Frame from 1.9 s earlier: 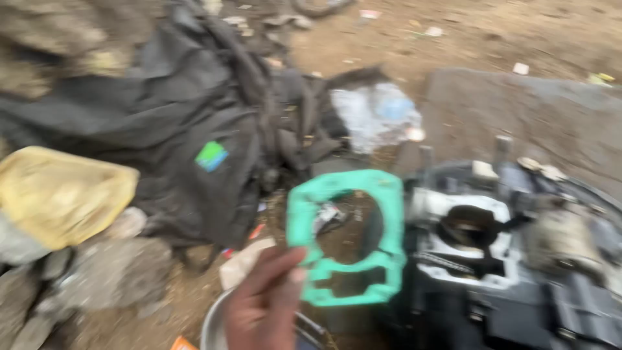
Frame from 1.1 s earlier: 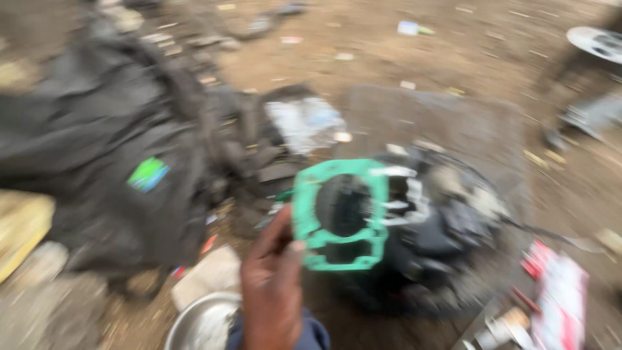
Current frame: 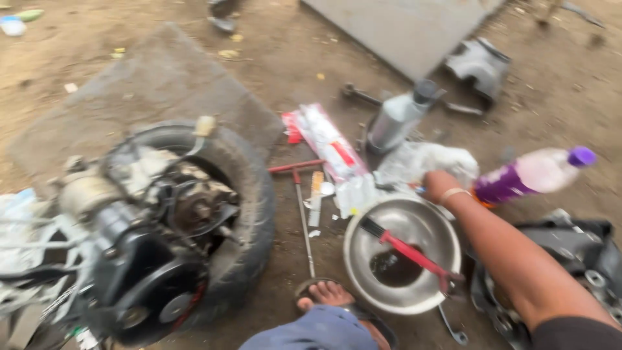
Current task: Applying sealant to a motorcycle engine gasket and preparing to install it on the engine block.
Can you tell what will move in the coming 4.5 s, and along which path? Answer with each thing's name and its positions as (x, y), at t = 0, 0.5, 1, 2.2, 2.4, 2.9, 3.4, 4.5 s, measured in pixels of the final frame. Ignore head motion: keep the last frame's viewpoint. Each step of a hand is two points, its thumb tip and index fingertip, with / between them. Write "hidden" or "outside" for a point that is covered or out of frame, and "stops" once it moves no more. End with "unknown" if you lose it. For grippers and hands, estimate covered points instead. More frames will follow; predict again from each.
blue and white sealant tube: (418, 189) (459, 169) outside outside outside outside outside outside
right hand: (424, 195)/(429, 192) (472, 177)/(460, 166) outside/(36, 332) outside outside outside outside outside

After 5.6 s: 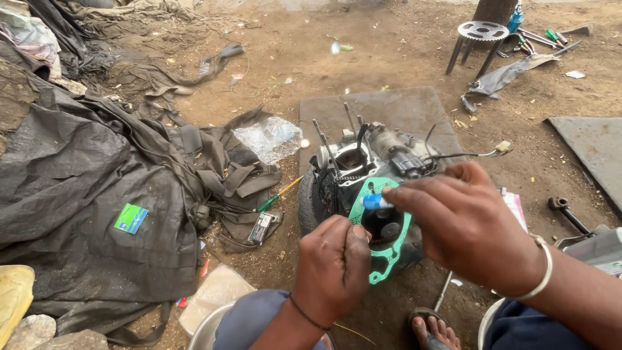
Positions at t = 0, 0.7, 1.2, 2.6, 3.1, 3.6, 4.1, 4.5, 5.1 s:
green engine gasket: (379, 228) (379, 226) (366, 220) (344, 194) (343, 189) (334, 181) (336, 176) (334, 176) (345, 177)
blue and white sealant tube: (381, 201) (404, 177) (405, 180) (394, 216) (383, 205) (381, 226) (365, 222) (389, 208) (464, 146)
small white tube cap: hidden (356, 231) (342, 228) (324, 199) (326, 198) (315, 192) (321, 189) (314, 188) hidden
left hand: (357, 227)/(361, 239) (348, 220)/(353, 233) (331, 217)/(348, 229) (308, 190)/(333, 205) (311, 190)/(337, 205) (299, 183)/(329, 195) (304, 181)/(334, 193) (298, 182)/(330, 192) (317, 181)/(332, 194)
right hand: (415, 206)/(389, 197) (448, 172)/(418, 176) (450, 171)/(415, 175) (434, 206)/(407, 213) (428, 195)/(394, 205) (418, 218)/(392, 222) (402, 218)/(377, 220) (429, 195)/(403, 207) (469, 143)/(466, 134)

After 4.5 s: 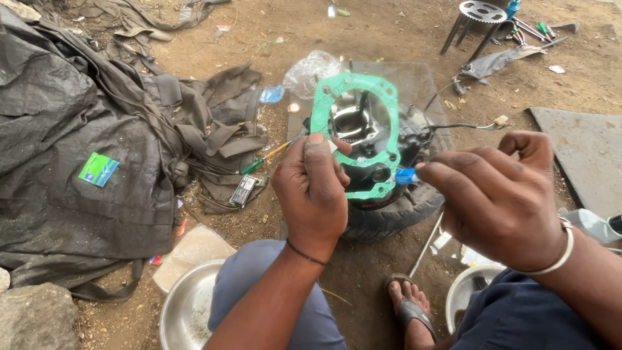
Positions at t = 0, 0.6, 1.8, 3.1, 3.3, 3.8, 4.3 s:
green engine gasket: (355, 135) (365, 138) (382, 138) (414, 147) (419, 146) (420, 154) (426, 151)
blue and white sealant tube: (409, 176) (499, 115) (449, 149) (444, 167) (462, 170) (458, 179) (458, 178)
small white tube cap: (331, 147) hidden (358, 145) (407, 171) (413, 176) stops
left hand: (316, 138)/(347, 154) (336, 140)/(347, 157) (351, 148)/(357, 150) (405, 181)/(401, 165) (407, 186)/(404, 164) (408, 190)/(405, 172) (411, 191)/(410, 171)
right hand: (456, 165)/(425, 175) (506, 112)/(504, 102) (470, 145)/(466, 148) (471, 170)/(465, 154) (476, 176)/(476, 160) (475, 199)/(462, 175) (480, 184)/(466, 170)

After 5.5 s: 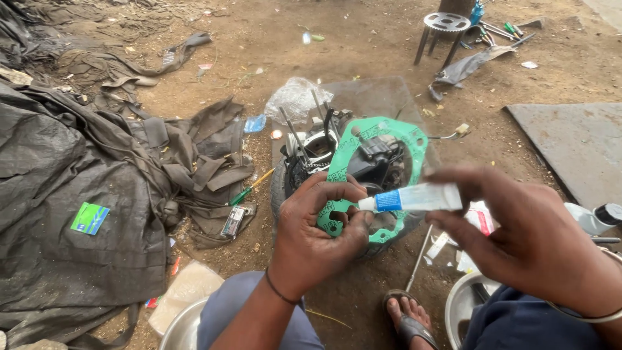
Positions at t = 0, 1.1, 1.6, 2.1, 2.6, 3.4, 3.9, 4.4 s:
green engine gasket: (371, 179) (358, 171) (376, 193) (391, 211) (347, 232) (350, 226) (364, 217) (378, 218)
blue and white sealant tube: (416, 198) (537, 186) (582, 308) hidden hidden hidden hidden hidden
small white tube cap: (366, 204) (476, 170) hidden hidden hidden hidden hidden hidden
left hand: (363, 216)/(363, 195) (396, 257)/(393, 225) unknown
right hand: (434, 228)/(432, 173) (592, 174)/(574, 202) (598, 314)/(588, 319) unknown

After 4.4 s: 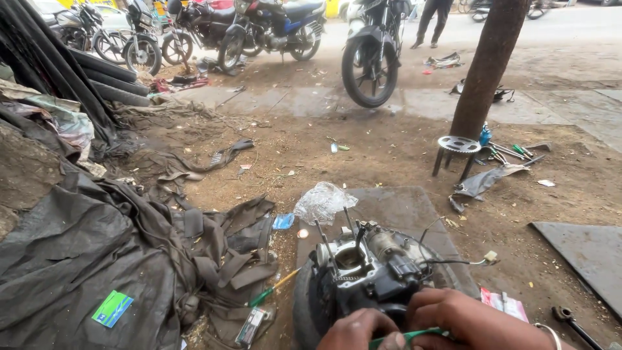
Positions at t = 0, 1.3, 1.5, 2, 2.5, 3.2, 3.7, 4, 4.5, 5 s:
green engine gasket: (413, 336) (406, 316) (408, 320) (400, 323) (403, 313) (405, 306) (404, 312) (393, 334) (387, 340) (395, 329)
left hand: (401, 334)/(385, 332) (379, 313)/(377, 311) (382, 315)/(379, 312) (371, 314)/(370, 314) (378, 319)/(375, 316) (378, 315)/(375, 310) (380, 316)/(379, 307) (390, 315)/(386, 319) (392, 313)/(384, 319) (394, 311)/(387, 317)
right hand: (411, 348)/(413, 348) (450, 273)/(443, 274) (442, 277)/(435, 267) (442, 258)/(444, 259) (430, 295)/(423, 290) (443, 272)/(437, 272) (429, 302)/(416, 292) (411, 336)/(408, 325) (397, 331)/(395, 320) (403, 327)/(402, 315)

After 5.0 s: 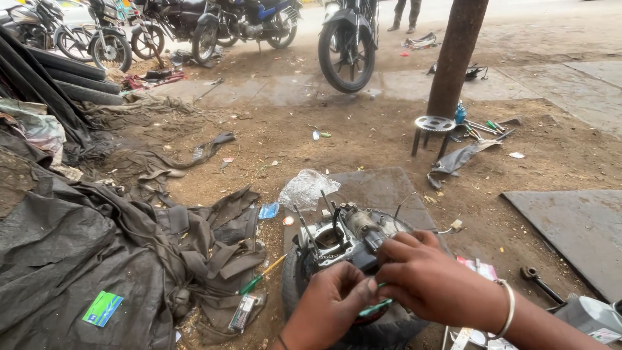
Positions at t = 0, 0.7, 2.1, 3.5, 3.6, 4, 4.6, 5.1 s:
green engine gasket: (374, 301) (375, 306) (377, 301) (383, 295) (388, 289) (388, 289) (392, 283) (385, 280)
left hand: (373, 284)/(367, 291) (372, 278)/(373, 281) (368, 280)/(369, 287) (371, 277)/(373, 282) (374, 272)/(375, 278) (376, 272)/(375, 278) (372, 270)/(372, 276) (357, 265)/(359, 269)
right hand: (381, 298)/(381, 287) (387, 292)/(380, 282) (419, 263)/(418, 257) (410, 270)/(403, 264) (421, 257)/(412, 254) (410, 270)/(405, 252) (442, 246)/(433, 244) (423, 253)/(415, 249)

